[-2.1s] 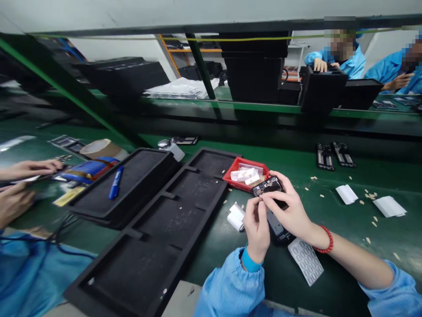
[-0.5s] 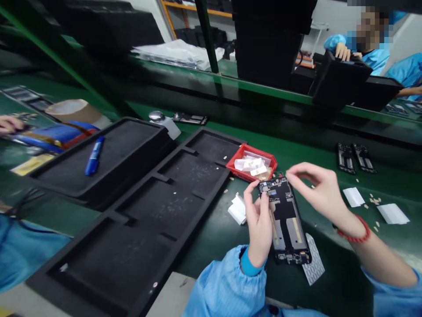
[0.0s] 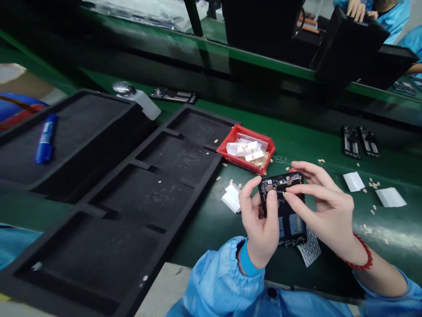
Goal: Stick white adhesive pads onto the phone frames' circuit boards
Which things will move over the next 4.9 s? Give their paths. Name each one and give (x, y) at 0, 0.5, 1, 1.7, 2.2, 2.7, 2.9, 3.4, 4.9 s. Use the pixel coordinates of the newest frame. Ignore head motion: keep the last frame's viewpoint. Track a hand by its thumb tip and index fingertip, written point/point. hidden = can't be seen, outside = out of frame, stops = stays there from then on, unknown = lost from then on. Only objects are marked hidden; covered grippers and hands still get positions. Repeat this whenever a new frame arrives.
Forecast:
black phone frame with circuit board: (284, 209) (283, 208) (285, 206) (284, 207) (284, 206) (283, 206) (284, 206) (288, 209) (297, 224)
sheet of white adhesive pads: (309, 247) (309, 247) (309, 247) (309, 247) (309, 247) (309, 247) (309, 247) (309, 247) (314, 231)
left hand: (271, 193)/(260, 179) (273, 197)/(259, 182) (277, 198)/(264, 178) (276, 196)/(263, 179) (277, 195)/(264, 179) (277, 194)/(263, 177) (277, 194)/(264, 177) (274, 194)/(263, 166) (308, 211)/(312, 213)
right hand: (287, 192)/(283, 194) (283, 195)/(284, 199) (285, 197)/(288, 202) (288, 196)/(285, 199) (286, 196)/(288, 194) (285, 199)/(282, 198) (284, 197)/(286, 194) (285, 185)/(292, 180) (323, 214)/(315, 214)

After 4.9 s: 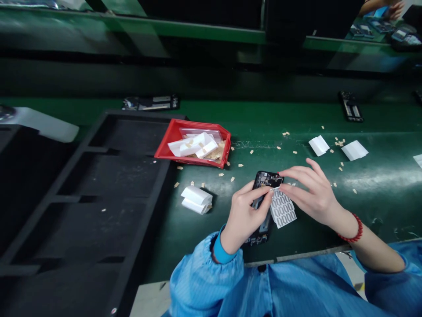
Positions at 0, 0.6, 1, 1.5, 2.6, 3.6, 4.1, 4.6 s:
black phone frame with circuit board: (262, 207) (254, 214) hidden hidden (218, 201) (207, 192) (205, 194) (252, 129)
sheet of white adhesive pads: (282, 207) (280, 202) (272, 200) (276, 202) stops
left hand: (271, 191)/(277, 191) (269, 188)/(274, 189) (231, 180)/(219, 161) (237, 189)/(249, 177) (242, 196)/(254, 164) (233, 202)/(253, 174) (230, 214)/(253, 180) unknown
right hand: (286, 189)/(278, 192) (287, 195)/(285, 201) (266, 214)/(271, 208) (242, 190)/(246, 190) (236, 203)/(245, 209) (239, 208)/(234, 214) (240, 203)/(231, 214) (250, 188)/(250, 151)

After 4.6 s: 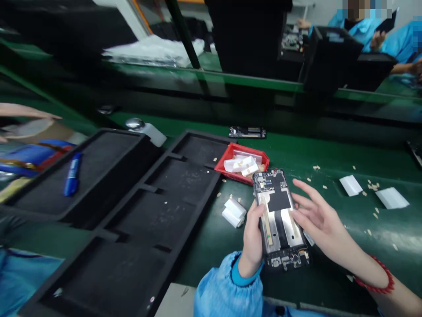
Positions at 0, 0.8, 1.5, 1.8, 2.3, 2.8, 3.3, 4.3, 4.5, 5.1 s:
black phone frame with circuit board: (303, 164) (315, 137) (348, 155) stops
black phone frame with circuit board: (247, 132) (247, 132) (275, 180) (280, 202) (280, 205) (277, 211) (273, 209) (259, 222) (264, 223) (260, 217)
right hand: (292, 211)/(293, 179) (288, 127)/(292, 122) (280, 193)/(289, 169) (282, 201)/(283, 196) (275, 204)/(268, 205) (272, 205)/(272, 206) (276, 201)/(269, 206) (264, 167)/(265, 170) (306, 209)/(305, 221) (346, 236)/(341, 244)

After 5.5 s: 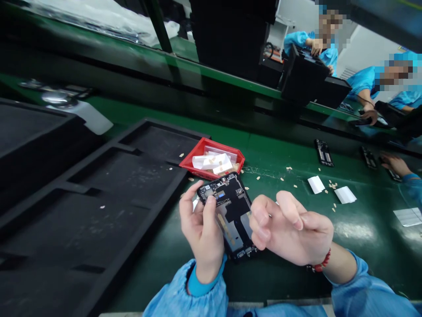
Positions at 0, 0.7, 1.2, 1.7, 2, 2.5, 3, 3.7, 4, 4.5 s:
black phone frame with circuit board: (229, 217) (230, 218) (231, 217) (230, 217) (230, 217) (233, 218) (237, 213) (236, 211) (234, 209) (232, 209)
left hand: (213, 193)/(203, 182) (211, 194)/(202, 183) (211, 194)/(201, 183) (210, 195)/(201, 183) (210, 194)/(201, 183) (214, 197)/(205, 184) (230, 210)/(219, 190) (230, 214)/(216, 194) (228, 214)/(212, 194) (226, 210)/(212, 190)
right hand: (305, 221)/(301, 229) (308, 218)/(297, 222) (280, 215)/(284, 221) (290, 204)/(287, 213) (288, 206)/(287, 213) (254, 198)/(257, 204) (242, 206)/(242, 214) (244, 204)/(242, 212) (243, 204)/(241, 212) (244, 203)/(238, 210)

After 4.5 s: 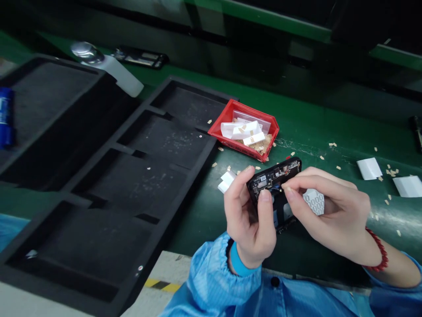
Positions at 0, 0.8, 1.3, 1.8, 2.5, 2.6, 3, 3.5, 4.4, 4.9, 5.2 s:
black phone frame with circuit board: (276, 195) (277, 196) (278, 196) (278, 199) (277, 205) (278, 205) (284, 208) (270, 187) (302, 200) (284, 196) (292, 201)
sheet of white adhesive pads: (314, 202) (314, 202) (314, 202) (314, 202) (314, 202) (314, 202) (314, 202) (315, 207) (314, 219) stops
left hand: (265, 194)/(250, 168) (268, 197)/(252, 173) (275, 194)/(258, 171) (276, 192)/(257, 170) (272, 188)/(256, 167) (270, 187)/(254, 164) (268, 187)/(252, 155) (269, 173)/(270, 161) (311, 198)/(312, 199) (285, 185)/(294, 177) (288, 188)/(298, 169)
right hand: (290, 189)/(285, 199) (286, 188)/(288, 202) (287, 190)/(288, 203) (287, 191)/(288, 203) (278, 189)/(290, 168) (279, 185)/(290, 166) (277, 180)/(290, 160) (320, 199)/(315, 181) (337, 206)/(332, 208) (329, 193)/(328, 200) (301, 169)/(295, 165)

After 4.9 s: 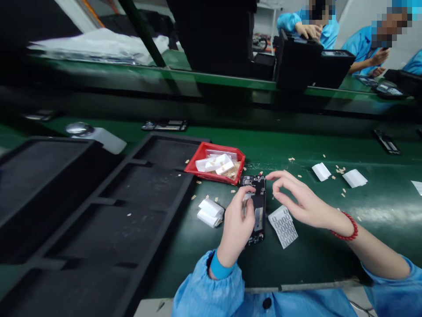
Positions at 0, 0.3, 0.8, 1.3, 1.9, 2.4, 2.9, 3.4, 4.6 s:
black phone frame with circuit board: (253, 209) (247, 211) (246, 213) (237, 218) (231, 209) (230, 205) (228, 205) (217, 200) (218, 197)
left hand: (252, 198)/(259, 191) (254, 200)/(258, 183) (255, 201)/(248, 175) (244, 210)/(260, 189) (254, 225)/(253, 175) (251, 211)/(251, 176) (247, 211)/(250, 177) (237, 215)/(246, 184) (235, 220)/(240, 186)
right hand: (276, 195)/(276, 200) (253, 182)/(247, 180) (251, 185)/(254, 193) (249, 201)/(252, 209) (253, 217)/(259, 224) (254, 218)/(260, 226) (251, 217)/(257, 225) (245, 225)/(241, 230) (249, 214)/(242, 211)

